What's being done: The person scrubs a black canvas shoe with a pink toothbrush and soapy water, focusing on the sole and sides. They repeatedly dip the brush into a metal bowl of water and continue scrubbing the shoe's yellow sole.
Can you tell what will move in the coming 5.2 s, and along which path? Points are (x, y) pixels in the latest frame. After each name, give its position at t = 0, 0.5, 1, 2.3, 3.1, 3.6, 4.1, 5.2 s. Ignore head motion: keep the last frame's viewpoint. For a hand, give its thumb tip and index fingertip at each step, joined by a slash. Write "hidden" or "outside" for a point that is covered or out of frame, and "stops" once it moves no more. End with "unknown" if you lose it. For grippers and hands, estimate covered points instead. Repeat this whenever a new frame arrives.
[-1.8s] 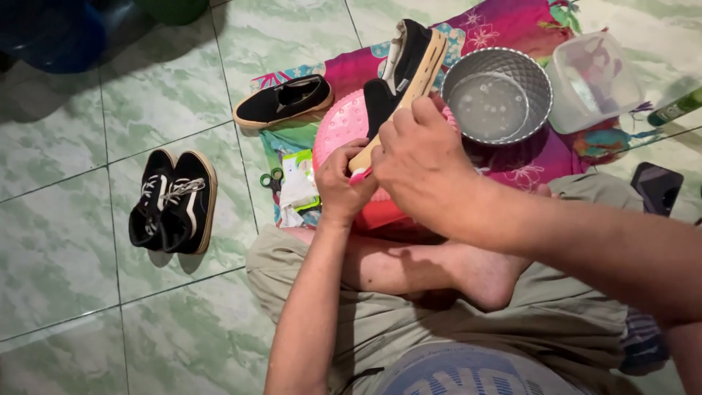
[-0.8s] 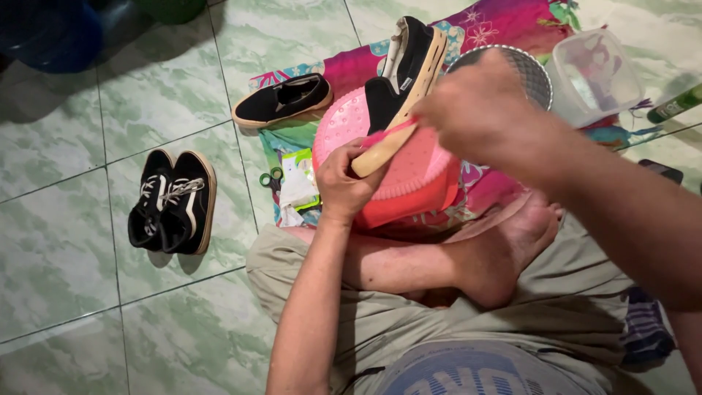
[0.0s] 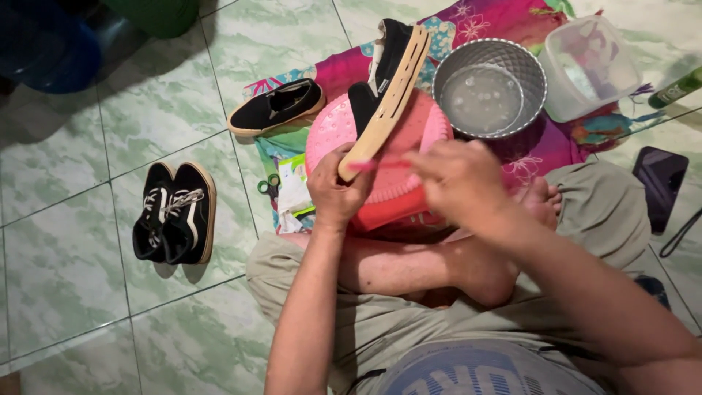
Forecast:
pink toothbrush: (395, 163) (413, 134) (410, 132) (410, 157) (424, 127) (414, 128) (407, 142) (379, 174)
right hand: (422, 171)/(399, 160) (426, 144)/(415, 134) (421, 141)/(410, 130) (428, 162)/(420, 156) (450, 151)/(430, 133) (456, 158)/(425, 133) (447, 180)/(415, 154) (420, 213)/(384, 176)

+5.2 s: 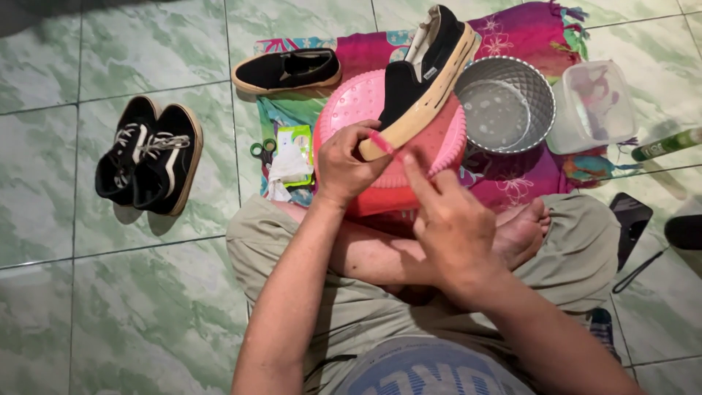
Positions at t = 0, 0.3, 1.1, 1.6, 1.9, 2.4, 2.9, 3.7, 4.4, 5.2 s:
black canvas slip-on shoe with yellow sole: (422, 81) (420, 82) (417, 83) (418, 79) (420, 79) (415, 77) (417, 78) (417, 77) (417, 79) (416, 112)
pink toothbrush: (398, 157) (378, 174) (445, 121) (433, 125) (410, 154) (400, 156) (393, 168) (446, 116) (414, 148) (493, 146)
left hand: (397, 148)/(376, 138) (398, 147)/(375, 137) (393, 145)/(375, 141) (395, 144)/(374, 142) (394, 145)/(373, 142) (390, 143)/(370, 140) (390, 141)/(371, 142) (394, 142)/(372, 140) (394, 142)/(375, 136) (446, 156)/(440, 138)
right hand: (429, 205)/(405, 160) (415, 216)/(385, 179) (473, 167)/(447, 127) (455, 162)/(439, 135) (439, 185)/(417, 161) (431, 189)/(406, 165) (424, 190)/(398, 169) (463, 147)/(448, 125) (436, 179)/(420, 155) (504, 181)/(506, 156)

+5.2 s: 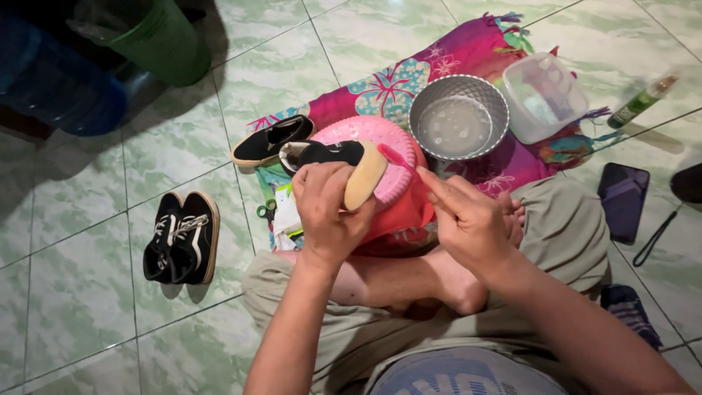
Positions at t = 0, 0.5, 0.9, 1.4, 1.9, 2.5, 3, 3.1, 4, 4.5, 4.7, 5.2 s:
black canvas slip-on shoe with yellow sole: (335, 160) (328, 166) (350, 156) (347, 163) (352, 157) (350, 155) (348, 152) (347, 153) (354, 161) stops
pink toothbrush: (410, 167) (456, 145) (478, 134) (477, 124) (502, 133) (397, 151) (380, 168) (385, 159) (395, 149) (422, 138) (428, 148) (416, 143)
left hand: (373, 185)/(358, 174) (401, 173)/(391, 155) (385, 185)/(367, 147) (358, 210)/(353, 163) (366, 178)/(350, 146) (364, 175)/(353, 145) (362, 173)/(351, 147) (362, 173)/(350, 147) (366, 185)/(356, 150) (366, 184)/(357, 151) (365, 181)/(358, 150) (360, 182)/(359, 151)
right hand: (432, 192)/(419, 173) (468, 169)/(460, 149) (485, 136)/(487, 138) (486, 138)/(484, 133) (518, 152)/(508, 136) (420, 176)/(400, 159) (410, 202)/(383, 173) (418, 191)/(390, 162) (423, 184)/(397, 152) (436, 165)/(423, 140) (436, 158)/(428, 141) (428, 160)/(420, 142)

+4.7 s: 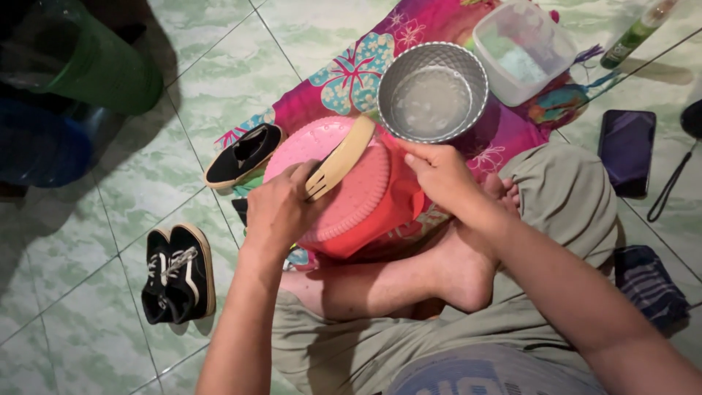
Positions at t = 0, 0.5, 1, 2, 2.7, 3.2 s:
pink toothbrush: (396, 144) (382, 140) (392, 143) (403, 130) (392, 126) (392, 138)
right hand: (407, 153)/(395, 135) (399, 156)/(387, 138) (412, 157)/(400, 144) (417, 131)/(403, 131) (396, 114)/(394, 119) (393, 120)/(392, 125)

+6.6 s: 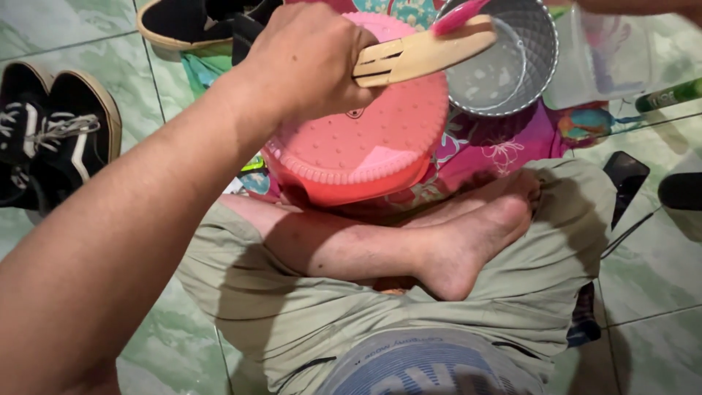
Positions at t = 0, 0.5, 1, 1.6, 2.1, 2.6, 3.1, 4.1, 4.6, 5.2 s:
pink toothbrush: hidden (448, 45) (425, 40) (419, 20) (495, 18) (523, 30) (538, 33) (465, 61) (425, 67) (454, 63)
left hand: (366, 82)/(350, 83) (372, 90)/(353, 74) (372, 88)/(345, 77) (362, 95)/(346, 85) (365, 96)/(363, 77) (362, 101)/(355, 79) (368, 93)/(347, 78) (374, 89)/(345, 76) (366, 85)/(355, 73) (369, 95)/(361, 70)

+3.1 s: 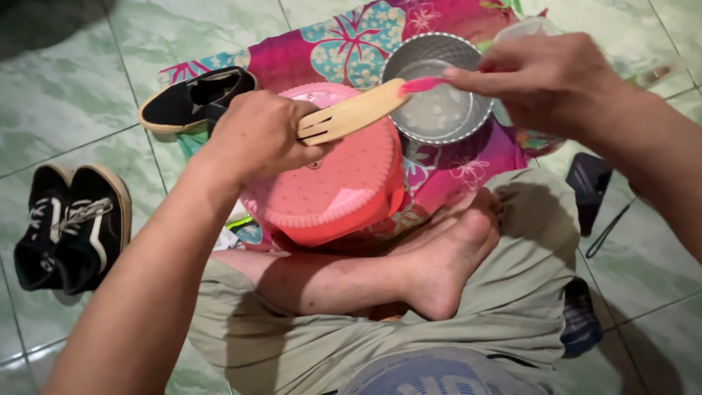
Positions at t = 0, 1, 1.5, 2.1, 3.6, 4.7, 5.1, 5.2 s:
pink toothbrush: (441, 80) (381, 114) (349, 124) (375, 116) (426, 79) (371, 121) (404, 115) (383, 125)
left hand: (320, 146)/(300, 138) (324, 142)/(298, 136) (317, 140)/(307, 132) (319, 149)/(311, 129) (321, 147)/(312, 125) stops
right hand: (500, 63)/(444, 83) (425, 80)/(383, 119) (388, 95)/(349, 125) (418, 106)/(385, 118) (441, 98)/(429, 77) (409, 136)/(381, 123) (439, 136)/(410, 119) (420, 146)/(389, 128)

